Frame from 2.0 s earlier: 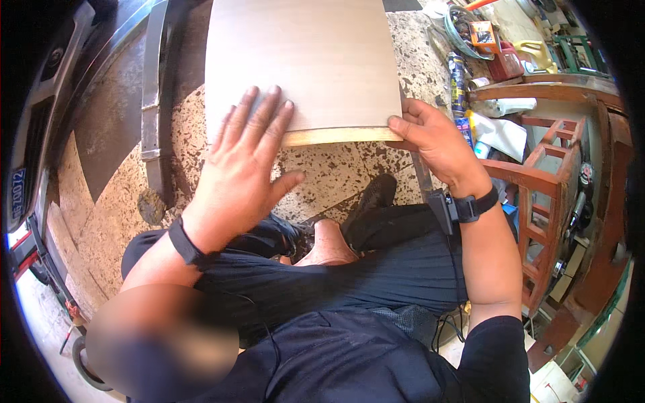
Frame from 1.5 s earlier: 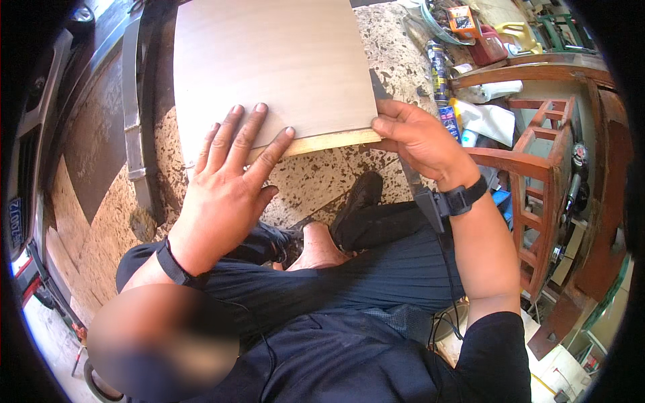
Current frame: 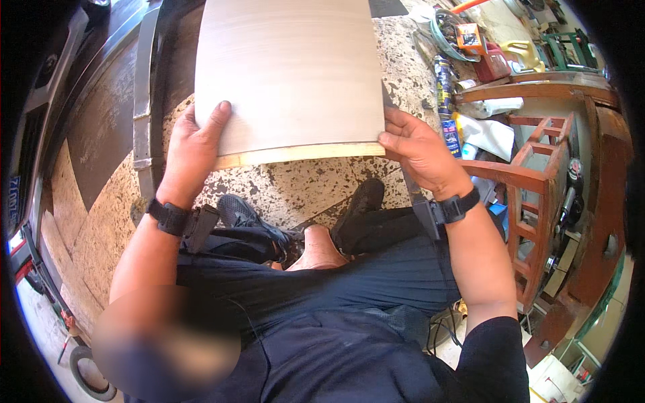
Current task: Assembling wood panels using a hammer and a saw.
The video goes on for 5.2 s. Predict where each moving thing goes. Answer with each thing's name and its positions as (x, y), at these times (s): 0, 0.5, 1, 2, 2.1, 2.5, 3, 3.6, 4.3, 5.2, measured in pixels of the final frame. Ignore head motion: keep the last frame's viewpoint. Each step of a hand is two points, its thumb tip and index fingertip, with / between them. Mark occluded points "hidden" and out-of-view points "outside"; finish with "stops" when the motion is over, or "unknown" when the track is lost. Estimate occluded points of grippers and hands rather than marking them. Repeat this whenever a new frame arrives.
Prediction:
L-shaped joined wood panels: (289, 86) (292, 81) (293, 82) (342, 80) (321, 127) (309, 229) (321, 241) (329, 247) (314, 162) (262, 72)
left hand: (227, 103)/(226, 101) (225, 101)/(223, 101) (224, 99)/(221, 101) (244, 110)/(213, 78) (261, 125)/(225, 55) (322, 256)/(303, 203) (323, 275)/(309, 221) (333, 275)/(315, 223) (183, 113)/(179, 87) (228, 73)/(209, 68)
right hand: (381, 134)/(369, 111) (380, 127)/(365, 111) (376, 141)/(370, 112) (400, 147)/(415, 101) (385, 204)/(400, 138) (365, 278)/(359, 218) (373, 287)/(366, 235) (377, 285)/(370, 239) (463, 170)/(430, 127) (441, 132)/(434, 101)

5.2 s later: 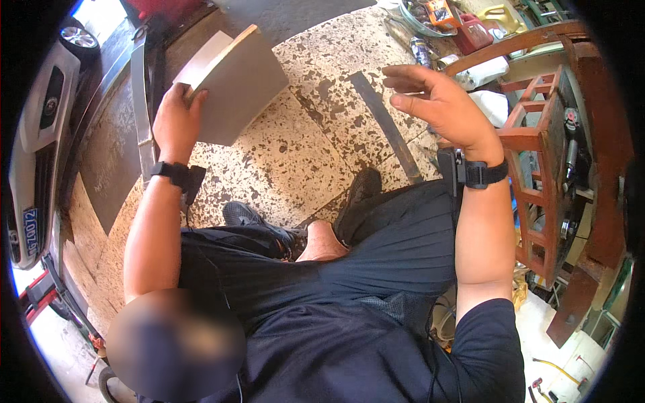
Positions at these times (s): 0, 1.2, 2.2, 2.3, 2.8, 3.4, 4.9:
L-shaped joined wood panels: (234, 86) (248, 105) (248, 96) (248, 95) (247, 94) (251, 91) (250, 88)
yellow-handled hammer: hidden (402, 233) (387, 92) (343, 52) (299, 50) (299, 54) (290, 50)
left hand: (204, 92)/(189, 91) (221, 118)/(209, 100) (247, 107)/(233, 106) (248, 107)/(233, 106) (249, 108)/(235, 105) (248, 108)/(236, 104) (253, 110)/(241, 106)
right hand: (393, 99)/(386, 73) (416, 225)/(414, 225) (400, 115)/(404, 124) (362, 69)/(374, 81) (317, 63)/(333, 69) (312, 66)/(328, 68) (303, 64)/(320, 69)

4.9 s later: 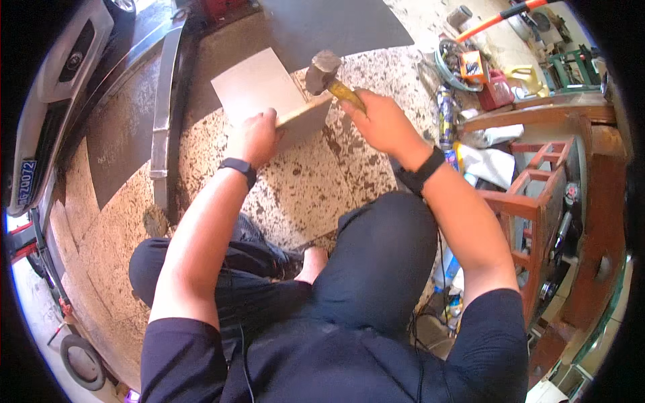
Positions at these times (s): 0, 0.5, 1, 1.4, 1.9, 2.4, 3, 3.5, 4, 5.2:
L-shaped joined wood panels: (282, 109) (285, 106) (280, 91) (297, 105) (308, 173) (303, 249) (305, 236) (320, 226) (329, 226) (336, 194)
yellow-handled hammer: (336, 87) (354, 106) hidden hidden hidden hidden hidden hidden hidden hidden
left hand: (281, 131)/(269, 124) (280, 131)/(267, 123) (322, 110)/(308, 99) (260, 36)/(250, 45) (94, 105)/(134, 82) (144, 128)/(176, 125) (163, 125)/(187, 122) (167, 116)/(192, 115) (174, 111)/(198, 116) (143, 110)/(153, 89)
right hand: (345, 104)/(357, 111) (364, 125)/(367, 130) (398, 265)/(399, 264) (426, 221)/(429, 213) (502, 183)/(521, 72) (491, 254)/(419, 202) (484, 222)/(410, 191) (482, 202)/(414, 183) (487, 163)/(413, 160) (504, 125)/(444, 102)

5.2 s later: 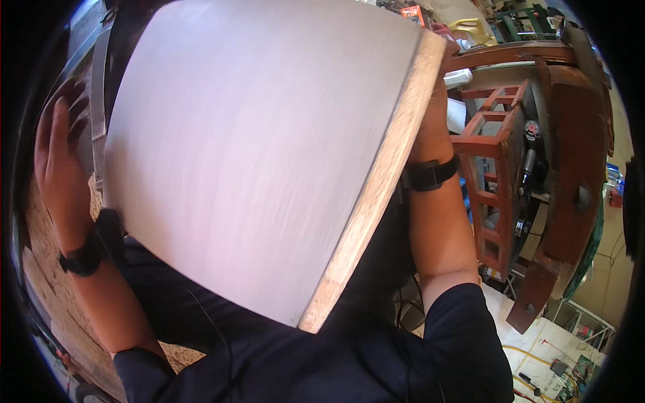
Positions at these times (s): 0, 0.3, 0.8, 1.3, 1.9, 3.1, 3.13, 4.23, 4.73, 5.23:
L-shaped joined wood panels: (272, 151) (291, 89) (299, 89) (298, 88) (248, 108) (237, 99) (237, 99) (236, 99) (231, 99) (151, 73)
left hand: (68, 109)/(77, 88) (138, 263)/(132, 168) (186, 193)/(229, 142) (168, 202)/(215, 137) (209, 269)/(218, 123) (130, 148)/(222, 122) (128, 149)/(221, 120) (134, 159)/(224, 129) (141, 157)/(222, 135) (137, 79)/(174, 73)
right hand: (449, 49)/(380, 40) (492, 65)/(445, 29) (498, 89)/(453, 44) (493, 87)/(440, 41) (405, 55)/(343, 48) (388, 52)/(320, 52) (388, 52)/(320, 52) (384, 55)/(319, 56) (374, 51)/(313, 55) (225, 164)/(248, 75)

